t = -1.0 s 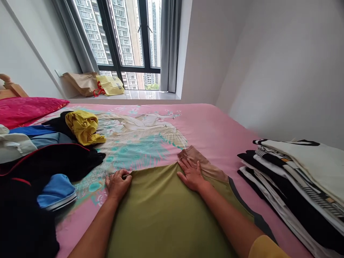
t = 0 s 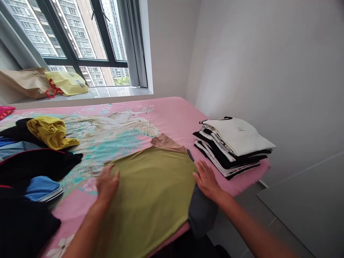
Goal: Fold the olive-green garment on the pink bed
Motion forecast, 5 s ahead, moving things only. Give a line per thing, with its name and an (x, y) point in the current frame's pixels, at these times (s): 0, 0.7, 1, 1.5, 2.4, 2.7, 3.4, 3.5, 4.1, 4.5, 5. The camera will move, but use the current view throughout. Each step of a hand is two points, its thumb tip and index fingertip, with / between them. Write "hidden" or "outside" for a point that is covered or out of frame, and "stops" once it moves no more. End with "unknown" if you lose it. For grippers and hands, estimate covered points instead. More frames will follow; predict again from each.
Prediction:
olive-green shirt with tan and gray sleeves: (150, 188) (150, 188) (150, 188) (150, 188) (155, 198) (154, 196) (151, 179) (150, 180) (150, 192) (149, 195) (150, 200)
left hand: (126, 174)/(124, 167) outside/(100, 256) outside outside outside outside (107, 221)/(102, 228) (107, 225)/(99, 240) (97, 250)/outside (92, 255)/(90, 253) (140, 239)/(142, 220)
right hand: (195, 174)/(195, 163) (210, 200)/(211, 186) (218, 233)/(220, 213) outside/(221, 249) (226, 228)/(218, 219) (219, 202)/(217, 203) (206, 169)/(205, 170) (203, 171)/(203, 174) (208, 184)/(212, 187) (213, 187)/(216, 190) (184, 214)/(178, 211)

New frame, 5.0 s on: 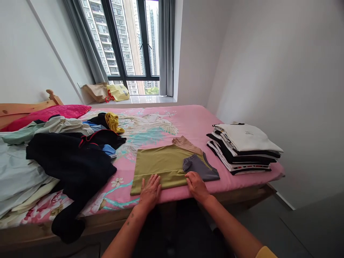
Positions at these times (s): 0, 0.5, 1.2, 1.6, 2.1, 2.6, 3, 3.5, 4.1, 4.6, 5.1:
left hand: (159, 185)/(161, 177) (151, 184)/(148, 174) (162, 181)/(159, 171) (160, 182)/(155, 171) (168, 180)/(170, 174) (187, 171)/(185, 164) (187, 170)/(184, 161) (148, 160)/(145, 155) (142, 150)/(141, 148) (142, 152)/(142, 150) (138, 157)/(140, 156)
right hand: (189, 179)/(185, 177) (186, 176)/(188, 168) (183, 172)/(186, 163) (189, 172)/(192, 163) (191, 169)/(188, 166) (195, 163)/(195, 158) (189, 164)/(191, 157) (182, 167)/(181, 160) (171, 147)/(171, 145) (181, 140)/(182, 139) (194, 145)/(193, 145)

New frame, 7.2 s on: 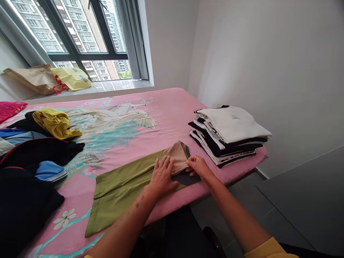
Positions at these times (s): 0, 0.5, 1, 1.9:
olive-green shirt with tan and gray sleeves: (142, 181) (143, 178) (140, 174) (140, 174)
left hand: (176, 180)/(176, 160) (168, 158)/(171, 153) (178, 170)/(180, 160) (165, 164)/(161, 154)
right hand: (185, 161)/(188, 161) (174, 165)/(169, 161) (177, 160)/(173, 150) (174, 152)/(178, 143)

